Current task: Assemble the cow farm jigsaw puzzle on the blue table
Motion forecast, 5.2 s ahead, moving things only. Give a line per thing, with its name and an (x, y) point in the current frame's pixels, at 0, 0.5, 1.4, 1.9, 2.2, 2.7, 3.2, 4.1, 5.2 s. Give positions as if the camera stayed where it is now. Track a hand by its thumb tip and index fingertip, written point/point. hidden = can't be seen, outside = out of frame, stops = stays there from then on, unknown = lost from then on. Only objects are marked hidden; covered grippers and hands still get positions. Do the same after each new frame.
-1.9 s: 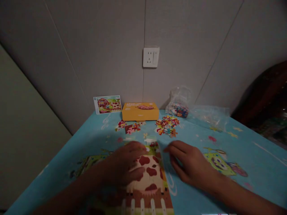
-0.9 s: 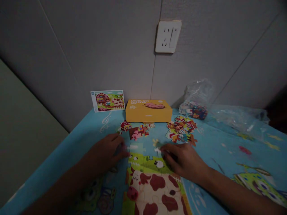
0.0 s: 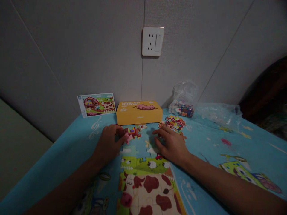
pink pig puzzle piece: (126, 138) (141, 148) (105, 134) hidden hidden hidden hidden (99, 146) (99, 146)
left hand: (127, 136)/(123, 134) (136, 145)/(139, 140) (102, 128)/(109, 128) (117, 133)/(117, 127) (117, 134)/(117, 129) (118, 135)/(118, 129) (101, 125)/(102, 126) (128, 135)/(128, 137) (138, 142)/(138, 145)
right hand: (157, 138)/(154, 135) (147, 148)/(154, 158) (149, 147)/(156, 156) (151, 145)/(156, 153) (168, 125)/(172, 125) (163, 126)/(170, 123) (168, 126)/(167, 123) (164, 133)/(160, 118) (166, 125)/(164, 126)

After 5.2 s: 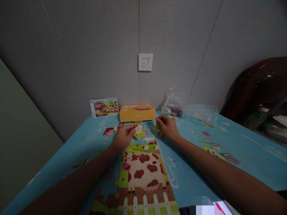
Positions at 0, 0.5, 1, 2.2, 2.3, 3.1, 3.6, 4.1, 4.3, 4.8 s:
green and cream puzzle piece: (139, 132) (135, 132) (117, 140) (118, 130) (117, 129) (117, 129) (117, 129) hidden hidden hidden
yellow and red puzzle piece: hidden hidden hidden (160, 132) (160, 132) (157, 121) (138, 127) (118, 124) (117, 125) (117, 126)
left hand: (136, 130)/(136, 133) (132, 128)/(136, 126) (121, 132)/(119, 135) (121, 130)/(119, 126) (122, 130)/(119, 127) (139, 134)/(138, 125) (135, 129)/(133, 130) (115, 121)/(115, 123) (113, 122)/(112, 122) (118, 126)/(117, 123)
right hand: (157, 119)/(156, 121) (159, 122)/(158, 123) (161, 123)/(160, 123) (163, 122)/(168, 125) (159, 125)/(168, 125) (156, 117)/(157, 122) (160, 119)/(159, 121) (160, 122)/(165, 119) (162, 121)/(167, 118) (164, 123)/(164, 120)

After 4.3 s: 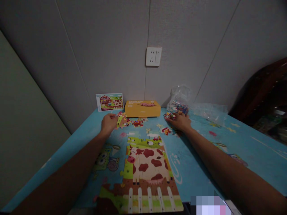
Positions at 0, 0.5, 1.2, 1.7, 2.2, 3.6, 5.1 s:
small stack of puzzle pieces: (169, 116) (167, 116) (168, 117) (171, 113) (141, 128) (126, 117) hidden
red barn window puzzle piece: hidden hidden hidden hidden hidden (156, 121) (122, 138)
left hand: (118, 117)/(116, 116) (123, 120)/(122, 118) (127, 119)/(128, 115) (132, 121)/(133, 118) (142, 124)/(145, 126) (125, 115)/(124, 113) (127, 134)/(122, 136)
right hand: (166, 118)/(172, 116) (168, 120)/(168, 117) (168, 121)/(169, 116) (169, 115)/(172, 116) (148, 128)/(142, 127) (160, 120)/(159, 113) (147, 135)/(148, 140)

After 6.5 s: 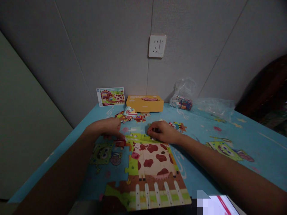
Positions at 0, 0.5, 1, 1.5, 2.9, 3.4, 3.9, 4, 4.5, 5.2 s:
assembled cow puzzle section: (152, 161) (150, 157) (152, 154) (156, 153) stops
red barn window puzzle piece: (120, 142) (122, 142) (124, 139) (126, 137) stops
blue and green puzzle piece: (178, 126) (178, 126) (178, 126) hidden (168, 119) (148, 126) (115, 117) (119, 117) hidden hidden
red striped barn puzzle piece: hidden (170, 125) (170, 125) (170, 125) hidden hidden hidden hidden (160, 115) (161, 117)
left hand: (124, 140)/(115, 136) (131, 140)/(126, 136) (137, 134)/(131, 133) (135, 127)/(131, 127) (127, 115)/(126, 118) (146, 128)/(148, 122) (112, 113)/(111, 110) (115, 114)/(113, 112) (131, 120)/(127, 114) (129, 116)/(127, 115)
right hand: (149, 134)/(149, 135) outside/(122, 194) (144, 199)/(127, 177) (171, 126)/(175, 117) (172, 114)/(171, 115) (151, 123)/(149, 122) (169, 123)/(173, 123) (169, 122)/(174, 125) (164, 115)/(164, 110) (164, 114)/(162, 114)

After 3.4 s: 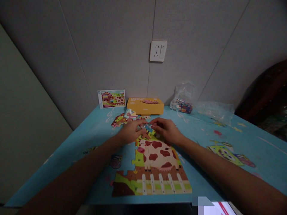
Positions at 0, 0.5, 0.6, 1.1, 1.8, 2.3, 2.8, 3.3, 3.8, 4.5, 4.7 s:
blue and green puzzle piece: (148, 129) (115, 119) (119, 119) hidden hidden hidden hidden hidden hidden hidden hidden
barn roof and sky puzzle piece: (131, 114) (131, 114) (131, 114) (131, 116) (131, 117) (147, 121) (148, 121) (147, 121) (148, 122) (143, 118) (143, 118)
left hand: (147, 131)/(149, 125) (112, 115)/(111, 112) (115, 116)/(114, 114) (131, 122)/(128, 116) (129, 119)/(128, 117) (143, 121)/(144, 119) (147, 125)/(147, 119) (146, 121)/(145, 119) (145, 122)/(144, 121) (139, 118)/(138, 116) (139, 118)/(138, 116)
right hand: (152, 126)/(150, 125) (169, 126)/(173, 126) (169, 125)/(174, 128) (164, 118)/(165, 113) (164, 117)/(163, 116) (149, 126)/(148, 123) (151, 124)/(150, 123) (151, 126)/(151, 117) (152, 123)/(156, 121) (171, 117)/(171, 118) (168, 116)/(169, 116)

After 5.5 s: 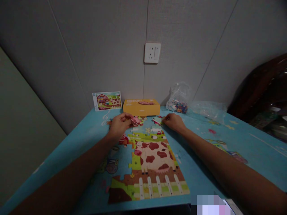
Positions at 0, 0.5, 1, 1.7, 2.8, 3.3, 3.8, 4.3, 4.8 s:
pink pig puzzle piece: (135, 121) (144, 122) hidden hidden hidden hidden hidden hidden hidden
red and orange puzzle piece: (137, 122) (137, 122) (137, 122) (138, 122) (154, 122) (154, 121) (153, 121) hidden hidden
light blue sky puzzle piece: hidden hidden hidden hidden (136, 124) (136, 124) (136, 124) (142, 120) (147, 126)
left hand: (137, 119)/(132, 117) (135, 120)/(137, 119) (128, 125)/(125, 118) (124, 122)/(126, 120) (126, 124)/(129, 119) (130, 124)/(131, 122) (128, 124)/(127, 124) (136, 122)/(135, 121) (142, 137)/(143, 134)
right hand: (164, 120)/(164, 121) (149, 122)/(150, 128) (162, 118)/(165, 116) (141, 131)/(137, 126) (157, 120)/(159, 121) (157, 119)/(157, 120) (155, 120)/(155, 121) (149, 122)/(147, 117) (150, 125)/(148, 123)

